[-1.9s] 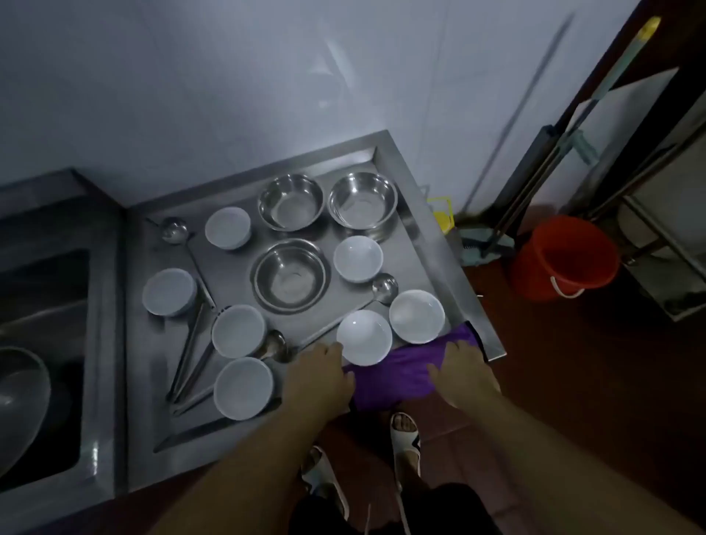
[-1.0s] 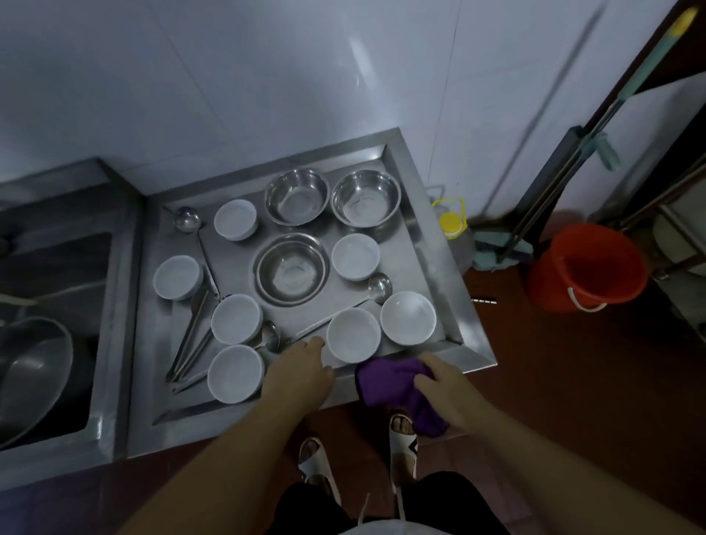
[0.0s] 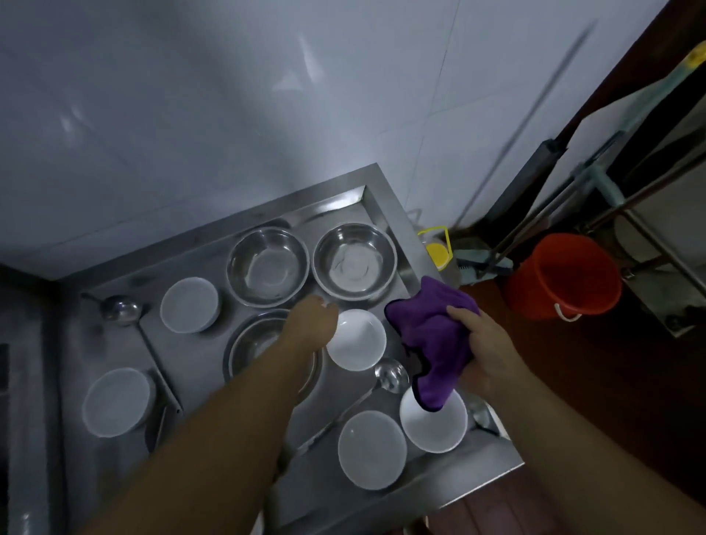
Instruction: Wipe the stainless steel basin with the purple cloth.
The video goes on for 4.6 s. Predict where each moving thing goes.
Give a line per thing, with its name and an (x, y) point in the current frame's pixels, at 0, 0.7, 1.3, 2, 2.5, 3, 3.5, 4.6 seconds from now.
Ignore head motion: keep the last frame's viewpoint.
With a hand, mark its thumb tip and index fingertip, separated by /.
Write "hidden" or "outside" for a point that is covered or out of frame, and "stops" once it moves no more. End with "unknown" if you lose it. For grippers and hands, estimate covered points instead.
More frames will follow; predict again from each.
purple cloth: (434, 336) (435, 318) (417, 370) (190, 461) outside (34, 514) outside (250, 397)
stainless steel basin: (354, 261) (356, 258) (356, 334) outside outside outside outside outside
left hand: (326, 310)/(324, 313) (338, 274)/(340, 281) (346, 362)/(356, 347) outside outside outside outside unknown
right hand: (441, 310)/(441, 298) (444, 292)/(445, 280) (418, 345)/(390, 309) (198, 490)/(221, 411) outside outside/(52, 419) outside (222, 360)/(245, 375)

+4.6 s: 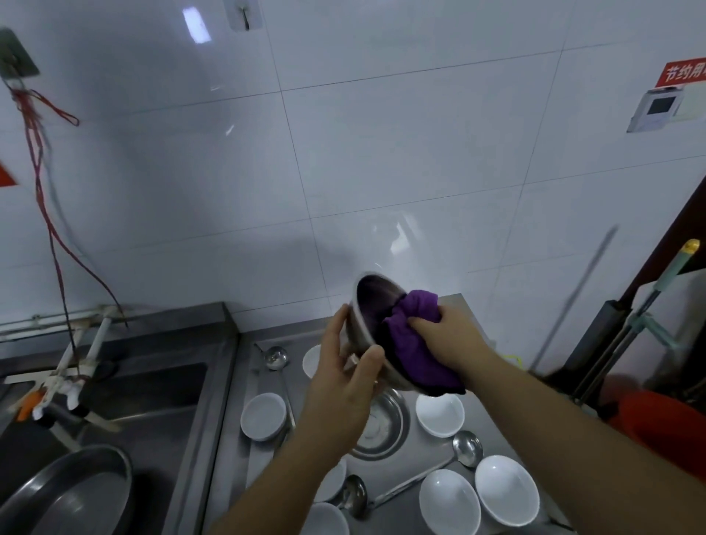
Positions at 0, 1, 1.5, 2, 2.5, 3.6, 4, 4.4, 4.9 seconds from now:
purple cloth: (415, 340) (509, 381) (416, 315) (417, 282) (418, 373) (400, 339) (397, 365) (412, 373) (398, 416)
stainless steel basin: (388, 329) (418, 357) (383, 359) (401, 350) (379, 327) (355, 323) (359, 321) (355, 341) (340, 357)
left hand: (385, 352)/(353, 304) (386, 321)/(389, 330) (378, 333)/(395, 322) (383, 343)/(402, 321) (359, 322)/(371, 297) (320, 312)/(340, 299) (344, 320)/(359, 300) (372, 391)/(396, 377) (299, 344)/(304, 322)
right hand: (409, 319)/(414, 331) (447, 340)/(424, 333) (420, 307)/(405, 280) (417, 255)/(402, 272) (407, 320)/(397, 330) (402, 280)/(386, 293) (399, 301)/(381, 307) (382, 301)/(384, 323) (383, 352)/(380, 355)

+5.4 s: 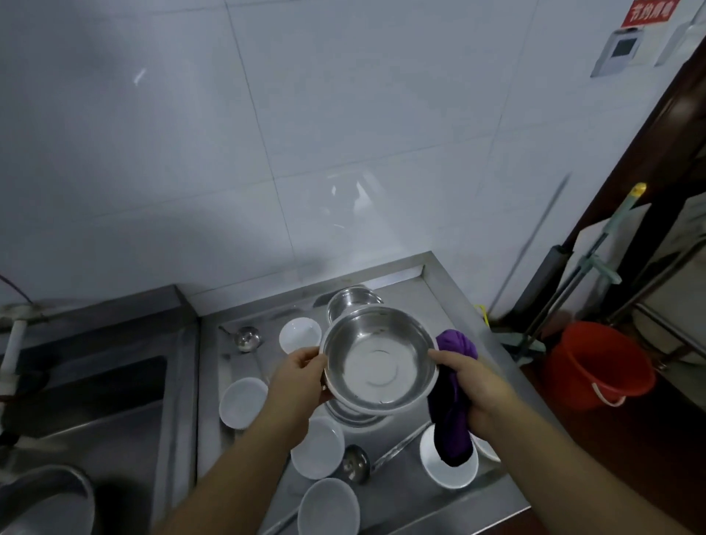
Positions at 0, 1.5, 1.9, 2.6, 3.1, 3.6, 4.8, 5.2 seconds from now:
purple cloth: (451, 395) (453, 313) (452, 318) (440, 334) (434, 343) (366, 341) (391, 376) (363, 263)
stainless steel basin: (378, 360) (421, 290) stops
stainless steel basin: (353, 299) (353, 299) (353, 299) (358, 312) (355, 324) (326, 342) (369, 304) (381, 298)
left hand: (325, 360)/(335, 355) (393, 288)/(392, 285) (388, 292)/(383, 284) (356, 334)/(359, 343) (346, 339)/(348, 336) (309, 360)/(316, 364) (347, 331)/(325, 294) (363, 300)/(351, 274)
right hand: (424, 357)/(424, 362) (446, 304)/(447, 302) (443, 305)/(449, 308) (430, 326)/(434, 317) (415, 319)/(426, 320) (359, 324)/(359, 313) (337, 333)/(333, 347) (370, 271)/(358, 259)

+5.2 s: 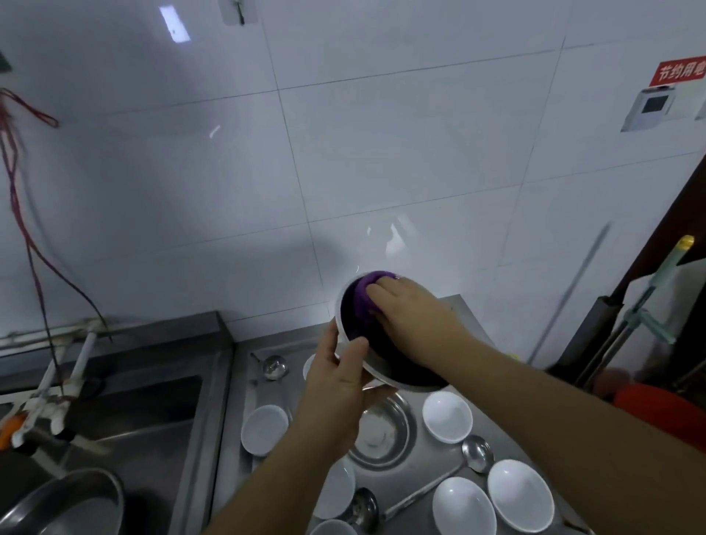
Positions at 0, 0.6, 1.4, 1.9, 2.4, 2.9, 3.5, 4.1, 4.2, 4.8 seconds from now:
purple cloth: (372, 303) (402, 367) (422, 386) (444, 336) (449, 358) (438, 416) (372, 334) (383, 310) (381, 314) (433, 329)
stainless steel basin: (386, 336) (411, 316) (400, 306) (404, 314) (407, 306) (368, 322) (381, 289) (393, 396) (394, 394) (387, 355)
left hand: (367, 337)/(359, 313) (368, 333)/(375, 317) (386, 339)/(361, 292) (402, 368)/(393, 297) (336, 336)/(363, 356) (328, 318)/(347, 307) (356, 311)/(382, 307) (374, 342)/(398, 327) (379, 341)/(397, 325) (362, 336)/(377, 317)
right hand: (378, 311)/(369, 299) (376, 328)/(369, 334) (396, 334)/(394, 348) (443, 264)/(413, 297) (443, 291)/(425, 299) (437, 335)/(401, 369) (379, 366)/(363, 333) (380, 315)/(380, 281) (368, 344)/(366, 294) (427, 280)/(411, 296)

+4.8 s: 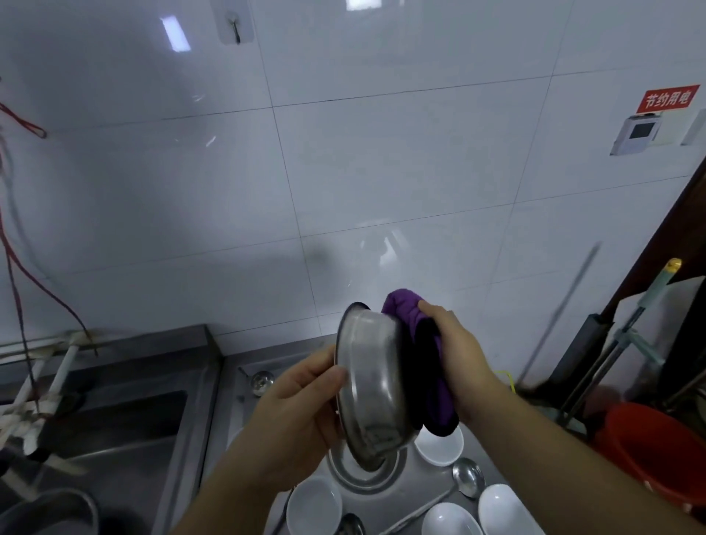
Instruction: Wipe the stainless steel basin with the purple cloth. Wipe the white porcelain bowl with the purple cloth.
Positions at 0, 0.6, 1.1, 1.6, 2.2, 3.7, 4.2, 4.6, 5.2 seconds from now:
purple cloth: (422, 355) (369, 401) (358, 338) (372, 400) (379, 429) (519, 385) (482, 363) (472, 365) (489, 393)
stainless steel basin: (375, 384) (340, 327) (350, 390) (322, 380) (314, 388) (460, 367) (439, 347) (433, 352) (432, 354)
left hand: (348, 366)/(365, 344) (343, 333)/(349, 309) (337, 363)/(360, 346) (302, 369)/(322, 343) (332, 448)/(351, 439) (422, 365)/(428, 365) (407, 349)/(415, 342) (402, 350)/(404, 351) (420, 393)/(414, 393)
right hand: (417, 305)/(400, 321) (381, 348)/(358, 356) (352, 328)/(340, 315) (360, 351)/(348, 360) (340, 368)/(354, 371) (500, 368)/(506, 365) (474, 348)/(481, 346) (463, 352)/(473, 351) (475, 374)/(487, 372)

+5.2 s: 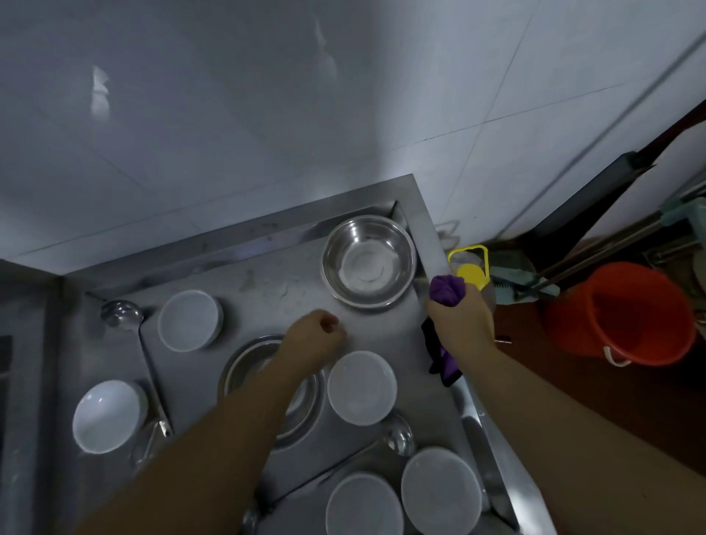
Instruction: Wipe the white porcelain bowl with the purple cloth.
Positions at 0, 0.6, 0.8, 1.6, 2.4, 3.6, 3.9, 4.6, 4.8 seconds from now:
purple cloth: (442, 329) (450, 416) (426, 447) outside hidden hidden hidden outside hidden
white porcelain bowl: (362, 387) (343, 371) (318, 378) outside hidden hidden hidden outside hidden
left hand: (341, 330)/(336, 323) (322, 398)/(325, 386) (296, 422)/(304, 407) unknown
right hand: (427, 301)/(446, 292) (423, 383)/(457, 361) (404, 406)/(419, 379) unknown

